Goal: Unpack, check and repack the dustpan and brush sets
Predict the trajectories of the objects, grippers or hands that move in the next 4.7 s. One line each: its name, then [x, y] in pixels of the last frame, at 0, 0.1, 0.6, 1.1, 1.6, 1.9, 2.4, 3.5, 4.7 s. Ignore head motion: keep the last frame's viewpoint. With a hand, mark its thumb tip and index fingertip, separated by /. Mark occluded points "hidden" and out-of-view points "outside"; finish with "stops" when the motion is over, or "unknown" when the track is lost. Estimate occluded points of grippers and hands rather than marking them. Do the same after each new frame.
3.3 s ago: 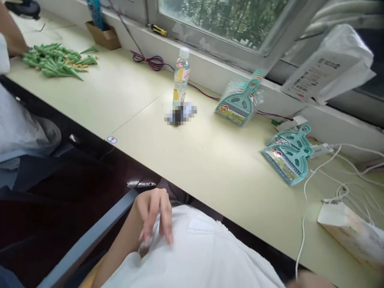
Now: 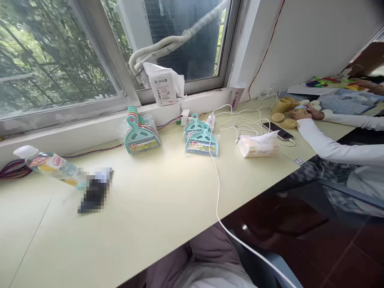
teal dustpan: [203, 142] [203, 142] [203, 142] [203, 142] [191, 157] [179, 158] [152, 169] [169, 167] [168, 170]
teal hand brush: [203, 138] [203, 138] [203, 138] [203, 138] [190, 153] [177, 153] [149, 165] [167, 165] [168, 169]
colorful label card: [201, 148] [201, 148] [201, 148] [201, 148] [194, 162] [183, 163] [158, 176] [181, 167] [184, 162]
clear plastic bag: [202, 143] [202, 143] [202, 143] [202, 143] [191, 157] [179, 158] [153, 171] [154, 175] [115, 178]

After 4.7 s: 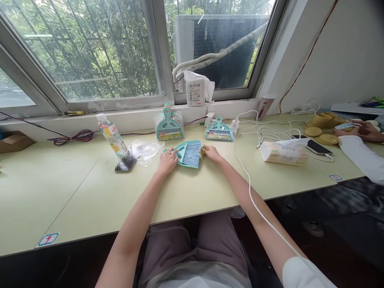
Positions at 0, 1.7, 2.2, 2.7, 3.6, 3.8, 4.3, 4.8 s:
teal dustpan: [187, 154] [183, 157] [183, 157] [183, 157] [183, 157] [183, 157] [183, 157] [190, 162]
colorful label card: [203, 152] [209, 158] stops

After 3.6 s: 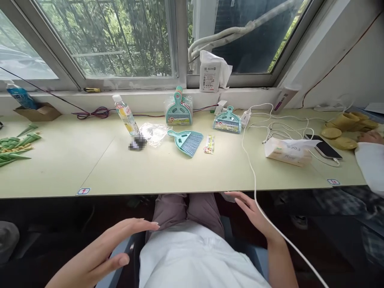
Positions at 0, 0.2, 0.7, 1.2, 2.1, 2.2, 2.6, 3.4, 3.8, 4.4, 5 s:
teal dustpan: [188, 142] [188, 142] [188, 142] [193, 147] [186, 139] [189, 135] [186, 143] [180, 147] [183, 150] [185, 149] [186, 144]
teal hand brush: [188, 142] [188, 142] [188, 142] [195, 143] [189, 136] [191, 133] [189, 141] [196, 148] [190, 148] [189, 138] [187, 139]
left hand: [134, 257]/[155, 225] [135, 277]/[157, 238] [175, 168]/[179, 167] [178, 145]/[180, 144] [183, 146]/[185, 140] [184, 147]/[187, 139] [181, 140]/[184, 131] [174, 141]/[175, 142] [179, 141]/[180, 144] [178, 138]/[180, 136] [183, 141]/[182, 132]
right hand: [233, 196]/[225, 191] [238, 201]/[231, 192] [193, 162]/[195, 149] [180, 153]/[179, 153] [187, 138]/[188, 137] [189, 138]/[191, 139] [191, 138]/[194, 139] [194, 140]/[199, 142] [190, 139]/[193, 137] [191, 138]/[194, 131] [192, 137]/[195, 135]

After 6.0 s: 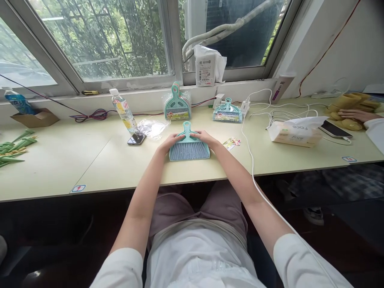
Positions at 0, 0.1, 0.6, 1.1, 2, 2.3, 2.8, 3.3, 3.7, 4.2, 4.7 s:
teal dustpan: [189, 147] [189, 148] [190, 148] [189, 146] [182, 134] [182, 133] [183, 133] [182, 133] [183, 132] [188, 134] [183, 132]
teal hand brush: [188, 145] [188, 145] [189, 146] [189, 144] [182, 132] [181, 131] [182, 132] [182, 131] [182, 130] [186, 131] [183, 131]
colorful label card: [231, 144] [231, 144] [231, 144] [231, 144] [231, 144] [221, 137] [206, 130] [206, 131] [209, 125] [196, 133] [195, 140]
left hand: [186, 136]/[186, 139] [187, 137]/[187, 138] [187, 137]/[186, 139] [186, 136]/[185, 138] [173, 130]/[173, 128] [173, 129]/[173, 128] [174, 129]/[174, 130] [173, 129]/[173, 129] [175, 132]/[173, 129] [183, 134]/[181, 132] [178, 133]/[177, 130]
right hand: [188, 135]/[187, 136] [189, 135]/[188, 136] [189, 136]/[189, 136] [189, 135]/[189, 135] [205, 131]/[201, 127] [212, 133]/[212, 130] [203, 134]/[203, 127] [202, 135]/[203, 131] [210, 124]/[209, 125] [189, 139]/[187, 128] [200, 132]/[192, 130]

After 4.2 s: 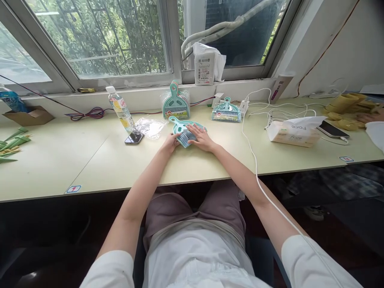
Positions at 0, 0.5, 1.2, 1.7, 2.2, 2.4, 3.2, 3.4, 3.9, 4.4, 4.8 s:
teal dustpan: [187, 133] [182, 131] [190, 131] [187, 127] [190, 127] [189, 127] [193, 125] [193, 125] [193, 128] stops
teal hand brush: [185, 130] [181, 130] [187, 126] [184, 123] [188, 124] [187, 123] [190, 122] [190, 122] [190, 126] stops
clear plastic bag: [150, 127] [150, 127] [150, 127] [150, 127] [150, 127] [150, 127] [150, 127] [150, 127] [158, 128] [162, 133] [162, 133]
left hand: [182, 133]/[180, 131] [177, 132]/[176, 129] [187, 137]/[182, 131] [184, 134]/[177, 128] [187, 136]/[181, 130] [188, 136]/[181, 129] [172, 127]/[169, 123] [163, 135]/[164, 128] [154, 133]/[161, 136] [153, 133]/[159, 135] [166, 137]/[167, 136]
right hand: [188, 138]/[185, 127] [199, 132]/[190, 130] [194, 138]/[186, 129] [196, 127]/[202, 118] [197, 128]/[197, 129] [199, 125]/[197, 129] [197, 129]/[200, 126] [198, 130]/[200, 127] [198, 132]/[200, 128] stops

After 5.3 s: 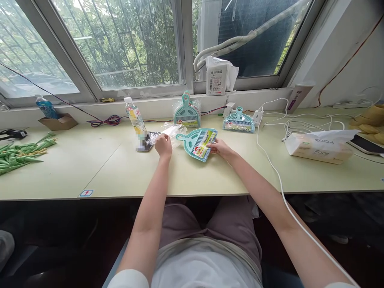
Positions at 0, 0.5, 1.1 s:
clear plastic bag: [170, 133] [177, 133] [182, 132]
left hand: [168, 138]/[170, 138] [178, 137]/[179, 137] [193, 140]/[196, 140]

